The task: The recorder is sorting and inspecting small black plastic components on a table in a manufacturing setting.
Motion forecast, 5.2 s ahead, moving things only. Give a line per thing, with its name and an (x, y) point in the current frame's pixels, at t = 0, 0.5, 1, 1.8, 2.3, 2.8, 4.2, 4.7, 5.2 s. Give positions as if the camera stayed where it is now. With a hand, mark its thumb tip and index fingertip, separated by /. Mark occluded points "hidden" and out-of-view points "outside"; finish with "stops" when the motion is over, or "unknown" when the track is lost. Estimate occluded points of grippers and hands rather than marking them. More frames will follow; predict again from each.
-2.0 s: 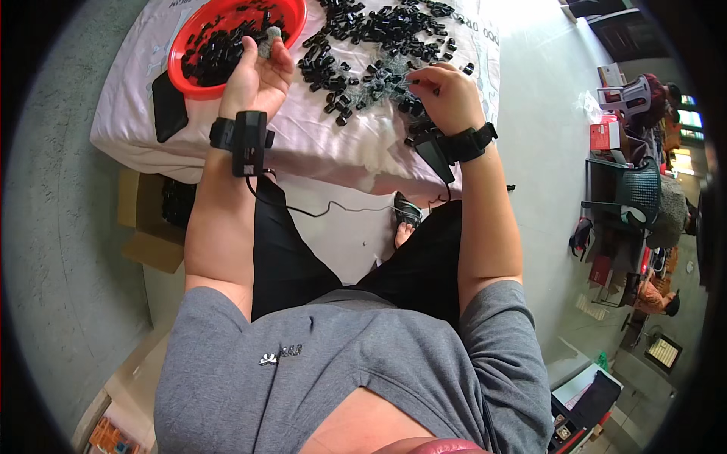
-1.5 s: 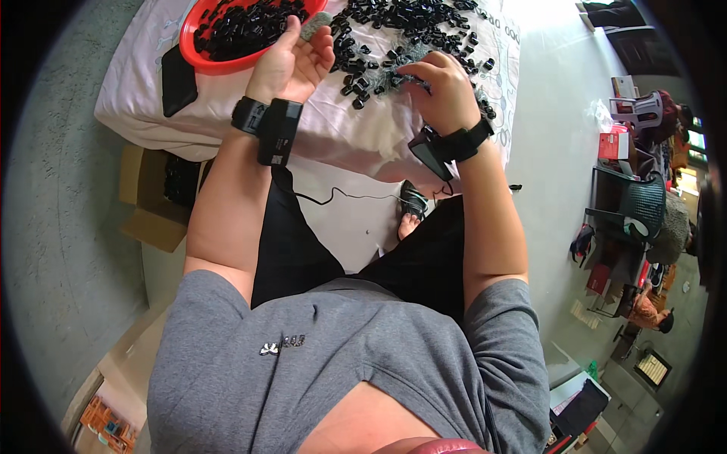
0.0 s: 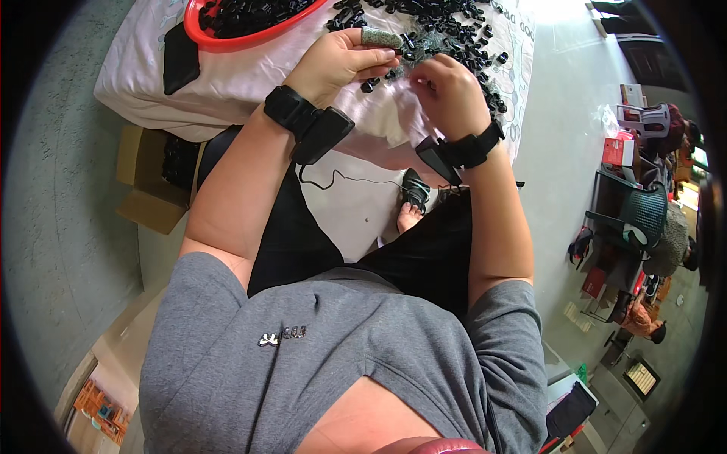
left hand: (387, 54)/(395, 48) (403, 66)/(407, 55) (399, 70)/(403, 54) (382, 48)/(384, 33) (382, 48)/(384, 33) (389, 52)/(389, 39) (395, 57)/(394, 44) (394, 57)/(401, 58) (396, 70)/(408, 72)
right hand: (419, 82)/(415, 79) (424, 72)/(420, 63) (417, 72)/(416, 67) (414, 56)/(410, 48) (414, 57)/(415, 40) (422, 53)/(418, 45) (413, 58)/(409, 51) (419, 59)/(413, 48) (409, 70)/(404, 49)

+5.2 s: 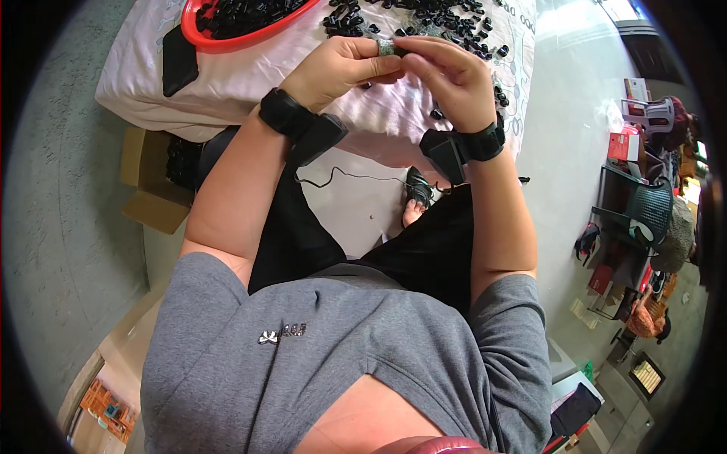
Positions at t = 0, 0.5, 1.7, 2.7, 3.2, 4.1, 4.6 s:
small black plastic component: hidden hidden hidden hidden hidden (381, 31) (391, 44)
left hand: (393, 65)/(405, 67) (366, 19)/(381, 22) outside/(334, 4) (328, 4)/(347, 17) (351, 9)/(367, 16) (371, 33)/(382, 30) (380, 43)/(391, 40)
right hand: (406, 64)/(400, 43) (416, 46)/(412, 27) (458, 44)/(448, 37) (457, 37)/(448, 27) (447, 15)/(442, 14) (406, 71)/(403, 64) (418, 60)/(415, 49)

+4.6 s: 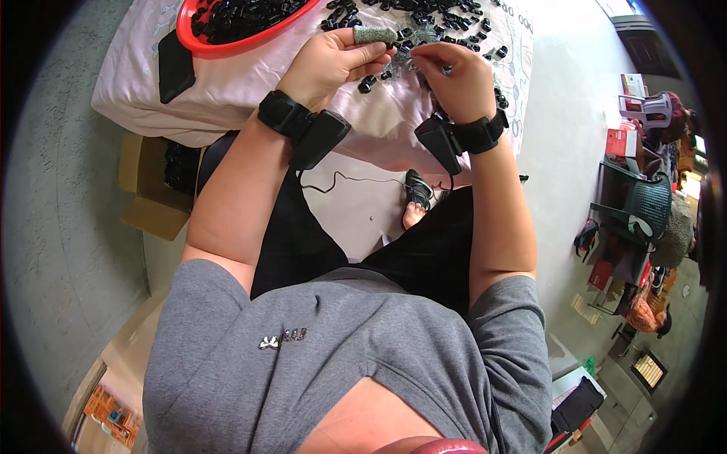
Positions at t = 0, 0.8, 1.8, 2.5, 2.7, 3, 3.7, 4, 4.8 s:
small black plastic component: (391, 47) (401, 47) (369, 22) (391, 42) (399, 52) (413, 55) hidden hidden hidden
left hand: (380, 46)/(390, 43) (383, 47)/(399, 46) (352, 21)/(363, 19) (379, 45)/(386, 40) (388, 51)/(395, 47) (396, 60)/(402, 54) (375, 54)/(381, 53) (364, 49)/(374, 55) (405, 122)/(411, 123)
right hand: (417, 63)/(414, 51) (412, 48)/(410, 40) (396, 80)/(380, 72) (415, 64)/(409, 47) (424, 60)/(420, 47) (423, 67)/(417, 49) (401, 67)/(402, 54) (393, 68)/(394, 54) (410, 138)/(421, 108)

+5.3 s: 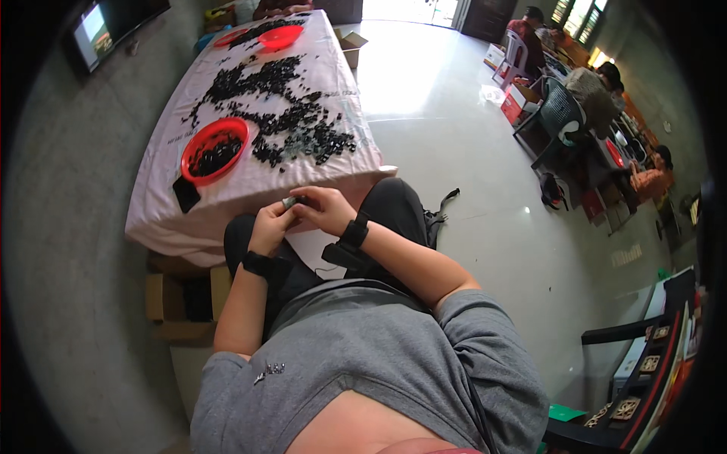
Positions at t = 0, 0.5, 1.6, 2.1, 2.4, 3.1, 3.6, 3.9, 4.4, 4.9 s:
left hand: (297, 205)/(303, 204) (301, 211)/(307, 209) (213, 156)/(205, 151) (277, 153)/(274, 150) (283, 147)/(284, 150) (276, 139)/(279, 143) (272, 140)/(277, 140) (279, 142)/(284, 143) stops
right hand: (295, 209)/(292, 195) (300, 214)/(296, 199) (317, 136)/(315, 134) (304, 160)/(299, 159) (293, 155)/(290, 153) (300, 158)/(299, 158) (303, 148)/(302, 146) stops

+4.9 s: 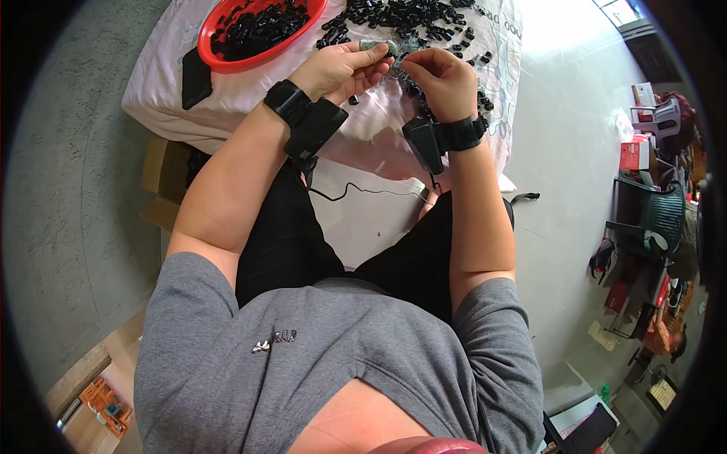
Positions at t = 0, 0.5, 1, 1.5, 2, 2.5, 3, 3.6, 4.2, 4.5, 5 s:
small black plastic component: (390, 56) (395, 57) (396, 58) (396, 57) (395, 57) (393, 54) (393, 58) (404, 65) (405, 66) (404, 64) hidden
left hand: (380, 48)/(386, 53) (385, 51)/(394, 57) (385, 52)/(394, 57) (385, 49)/(395, 55) (386, 52)/(394, 56) (386, 51)/(391, 54) (387, 55)/(392, 59) (395, 60)/(398, 64) (396, 60)/(398, 65) (392, 57)/(396, 63) (395, 52)/(411, 76)
right hand: (406, 65)/(408, 61) (407, 61)/(407, 53) (405, 59)/(405, 53) (407, 59)/(406, 55) (410, 62)/(410, 47) (421, 90)/(412, 83) (421, 78)/(422, 68) (416, 71)/(415, 61) (410, 74)/(412, 59) stops

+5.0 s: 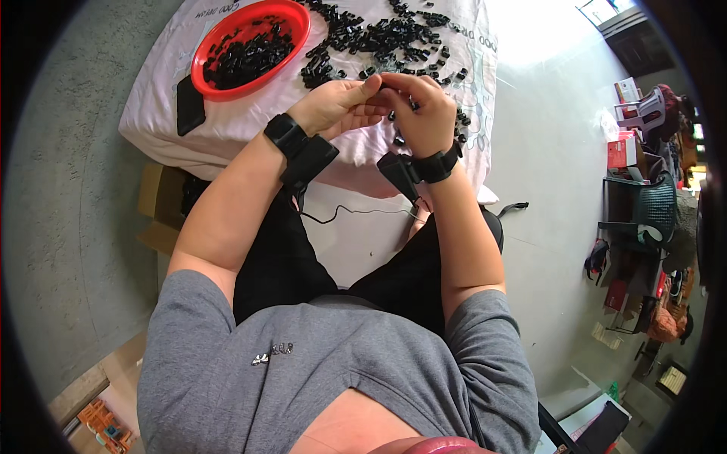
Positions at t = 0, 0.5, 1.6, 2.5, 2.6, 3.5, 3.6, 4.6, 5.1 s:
red plastic basket: (250, 49) (250, 49) (251, 48) (191, 65) (172, 84) (160, 234) (158, 235) (148, 233) (206, 67)
left hand: (373, 76)/(390, 98) (380, 80)/(382, 103) (211, 82)/(215, 92) (171, 117)/(177, 114) (151, 139)/(159, 134) (178, 238)/(177, 241) (179, 237)/(178, 242) (155, 242)/(160, 236) (200, 109)/(205, 101)
right hand: (390, 92)/(388, 76) (384, 99)/(381, 71) (394, 90)/(388, 70) (392, 90)/(385, 80) (397, 89)/(391, 79) (409, 87)/(401, 77) (410, 87)/(401, 77) (403, 88)/(397, 80) (448, 86)/(446, 76)

